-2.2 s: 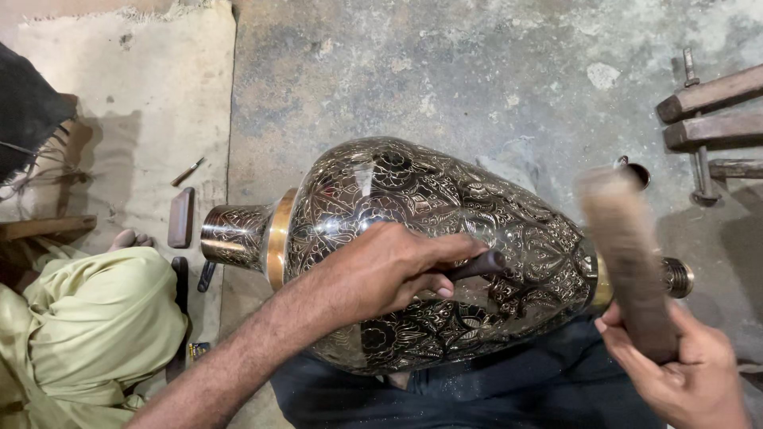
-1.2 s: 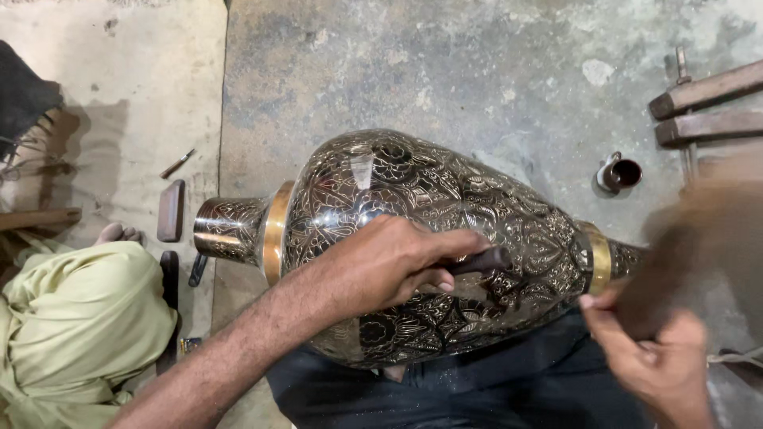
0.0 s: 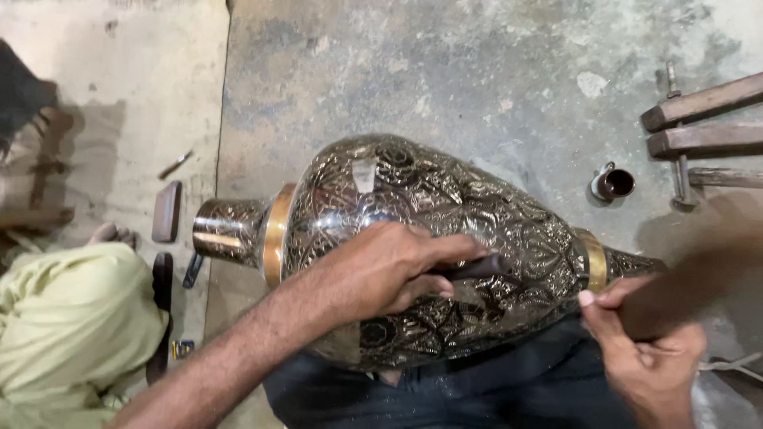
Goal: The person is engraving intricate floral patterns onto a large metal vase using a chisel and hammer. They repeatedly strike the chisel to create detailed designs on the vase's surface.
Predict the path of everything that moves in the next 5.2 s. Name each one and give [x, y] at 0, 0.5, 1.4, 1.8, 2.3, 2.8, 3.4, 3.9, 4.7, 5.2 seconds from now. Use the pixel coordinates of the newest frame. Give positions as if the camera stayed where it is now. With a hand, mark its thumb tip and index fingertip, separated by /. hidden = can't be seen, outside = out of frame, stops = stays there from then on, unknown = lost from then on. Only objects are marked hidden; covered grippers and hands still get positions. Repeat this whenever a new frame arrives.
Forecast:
dark metal chisel: [476, 268] [474, 263] [471, 260] [467, 259] [465, 258] [468, 258] [459, 258] [452, 255] stops
wooden mallet stick: [694, 280] [667, 245] [695, 268] [621, 253] [671, 255] [688, 271] [529, 257] [531, 255] [545, 251] [554, 245]
left hand: [454, 291]/[483, 252] [450, 291]/[475, 248] [445, 285]/[466, 252] [447, 273]/[472, 246] [446, 279]/[468, 251] [443, 285]/[467, 249] [447, 278]/[468, 241] [441, 283]/[459, 244] [440, 265]/[465, 237] [437, 271]/[452, 237]
right hand: [577, 308]/[592, 294] [578, 312]/[584, 288] [579, 299]/[592, 297] [569, 292]/[585, 284] [568, 291]/[583, 283] [571, 294]/[581, 294] [561, 300]/[573, 288] [560, 302]/[579, 282] [568, 297]/[586, 274] [576, 290]/[590, 272]

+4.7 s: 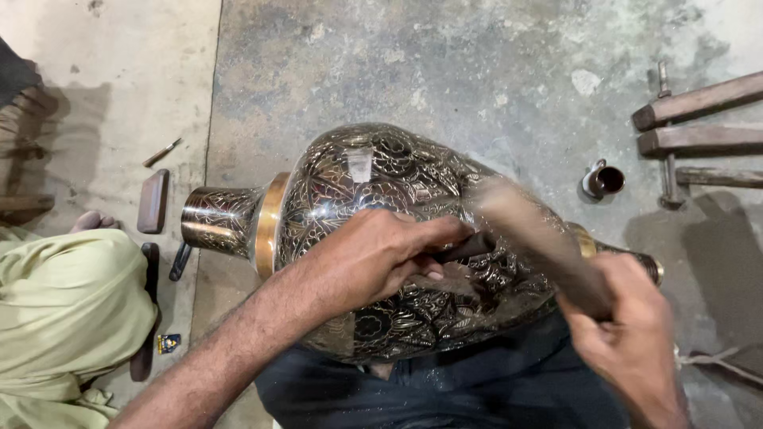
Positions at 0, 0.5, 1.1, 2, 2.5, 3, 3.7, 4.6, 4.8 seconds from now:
dark metal chisel: [465, 248] [459, 246] [375, 218] [462, 247] [463, 248] [452, 252] [378, 269] [380, 284] [375, 287]
wooden mallet stick: [546, 248] [555, 242] [548, 211] [538, 250] [679, 213] [552, 265] [499, 195] [405, 242] [383, 250]
left hand: [445, 258]/[471, 231] [440, 264]/[456, 231] [400, 244]/[400, 204] [442, 266]/[469, 233] [444, 271]/[471, 234] [440, 270]/[463, 237] [405, 267]/[380, 250] [404, 273]/[384, 268] [400, 274]/[377, 271]
right hand: [567, 293]/[585, 272] [575, 287]/[590, 269] [567, 283]/[587, 252] [574, 311]/[581, 280] [586, 298]/[592, 285] [570, 304]/[586, 281] [603, 218]/[607, 200] [539, 221]/[538, 200] [511, 209]/[517, 197]

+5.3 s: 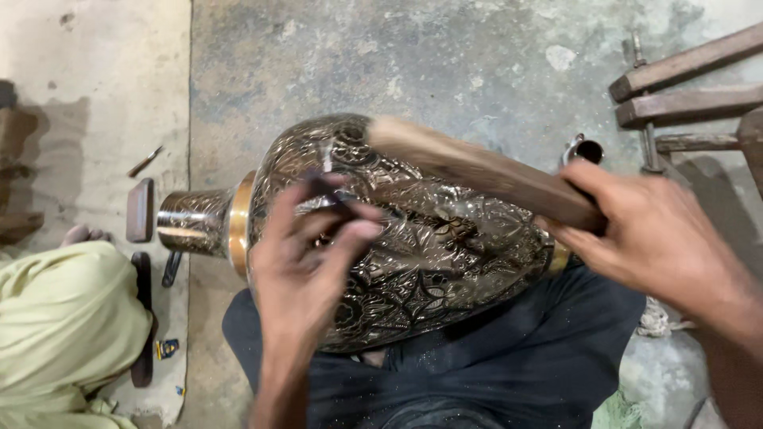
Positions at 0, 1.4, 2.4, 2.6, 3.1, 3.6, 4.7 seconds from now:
engraved metal vase: [391, 235] [395, 218] stops
dark metal chisel: [330, 197] [475, 203] [471, 202] [471, 203] [475, 210] [472, 202] [456, 203]
wooden mallet stick: [489, 173] [629, 145] [546, 204] [539, 207] [571, 206] [595, 175] [529, 212]
left hand: [364, 224]/[339, 181] [469, 228]/[475, 193] [459, 222]/[468, 193] [462, 223]/[468, 193] [463, 234]/[471, 196] [458, 222]/[471, 187] [454, 227]/[457, 197]
right hand: [559, 222]/[564, 203] [582, 237]/[583, 219] [586, 246]/[592, 235] [580, 249]/[583, 232] [576, 246]/[586, 230] [575, 243]/[588, 220] [584, 255]/[586, 233]

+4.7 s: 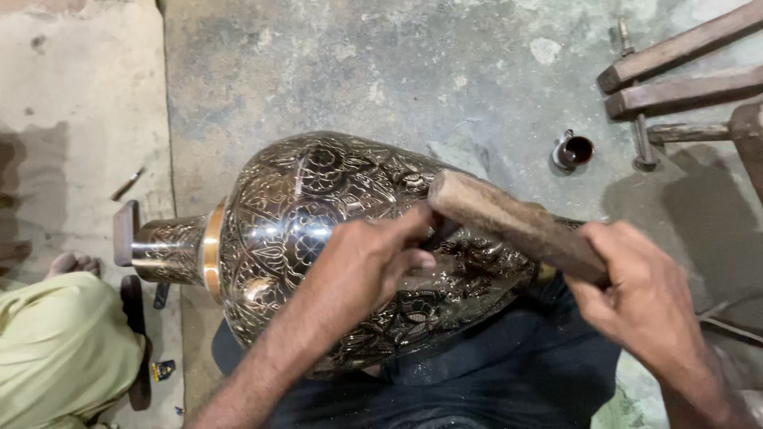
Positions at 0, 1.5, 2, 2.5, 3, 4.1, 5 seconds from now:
dark metal chisel: [436, 230] [479, 214] [492, 223] stops
wooden mallet stick: [520, 226] [572, 255] [551, 239] [607, 206] [554, 216] [603, 211] [541, 215]
left hand: [434, 255]/[437, 222] [477, 242]/[489, 200] [478, 240]/[490, 216] [482, 233]/[493, 213] [479, 240]/[487, 217] [485, 246]/[499, 221] [479, 242]/[488, 215]
right hand: [579, 271]/[580, 248] [557, 328]/[563, 311] [582, 299]/[590, 272] [584, 270]/[588, 251] [588, 262]/[592, 245] [576, 257]/[577, 227] [588, 269]/[585, 237]

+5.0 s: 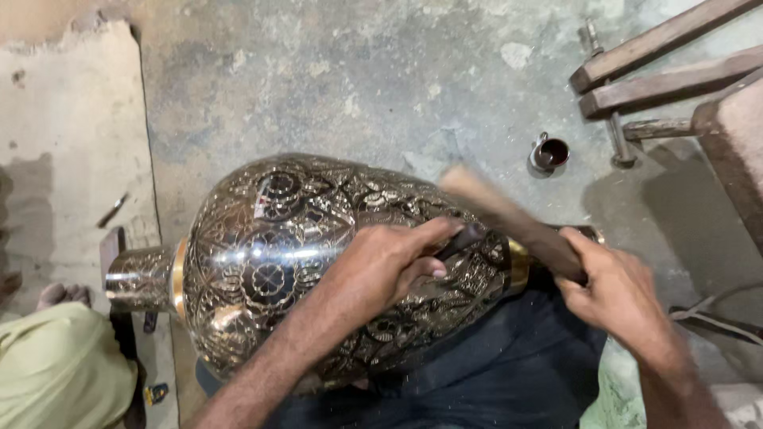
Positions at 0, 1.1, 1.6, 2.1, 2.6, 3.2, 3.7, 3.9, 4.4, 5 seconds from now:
engraved metal vase: [340, 267] [340, 267] [337, 289] [333, 326] [338, 367] stops
dark metal chisel: [459, 243] [456, 254] [285, 260] [387, 296] [410, 291] [416, 291] [415, 302] [415, 297] stops
wooden mallet stick: [515, 224] [576, 238] [462, 322] [520, 287] [503, 309] [497, 285] [528, 292] [494, 284] [519, 285] [488, 283]
left hand: [444, 261]/[453, 232] [444, 271]/[454, 242] [316, 280]/[291, 233] [382, 308]/[395, 283] [396, 313]/[415, 281] [394, 305]/[414, 285] [394, 315]/[413, 296] [390, 311]/[417, 295] [391, 310]/[416, 291] [387, 301]/[409, 295]
right hand: [564, 277]/[559, 244] [582, 293]/[587, 271] [498, 378]/[496, 351] [508, 373]/[517, 335] [519, 384]/[531, 347] [533, 365]/[544, 331] [533, 367]/[541, 343] [528, 366]/[535, 343] [525, 360]/[537, 343] [527, 359]/[538, 339]

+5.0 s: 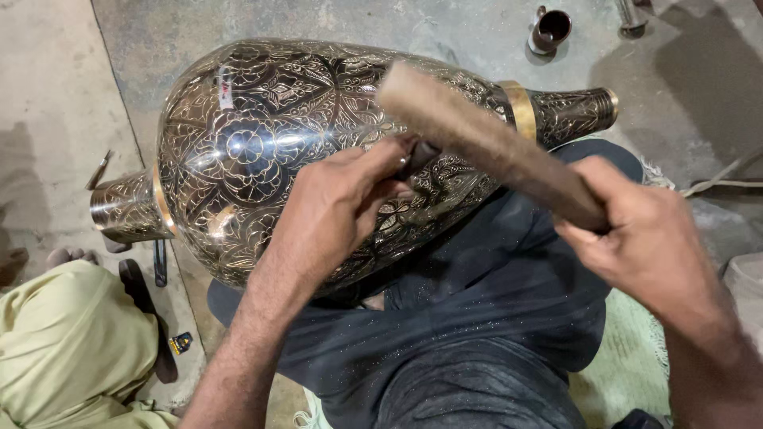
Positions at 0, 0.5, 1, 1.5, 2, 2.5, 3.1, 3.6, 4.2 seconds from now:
dark metal chisel: [416, 160] [417, 164] [415, 158] [404, 171] [407, 162] [406, 163] [402, 163] [397, 162] [392, 158]
wooden mallet stick: [495, 145] [568, 126] [621, 112] [481, 161] [479, 147] [476, 143] [622, 106] [629, 99] [471, 132]
left hand: [386, 175]/[408, 158] [394, 191]/[408, 159] [396, 187]/[403, 162] [392, 193]/[405, 158] [395, 185]/[403, 151] [394, 188]/[402, 157] [387, 192]/[393, 153] [376, 194]/[389, 149] [372, 186]/[386, 140]
right hand: [547, 217]/[557, 192] [546, 215]/[563, 196] [533, 196]/[556, 193] [537, 214]/[554, 203] [544, 210]/[563, 191] [546, 210]/[557, 187] [549, 189]/[570, 180] [547, 190]/[560, 173] [548, 190]/[557, 174]

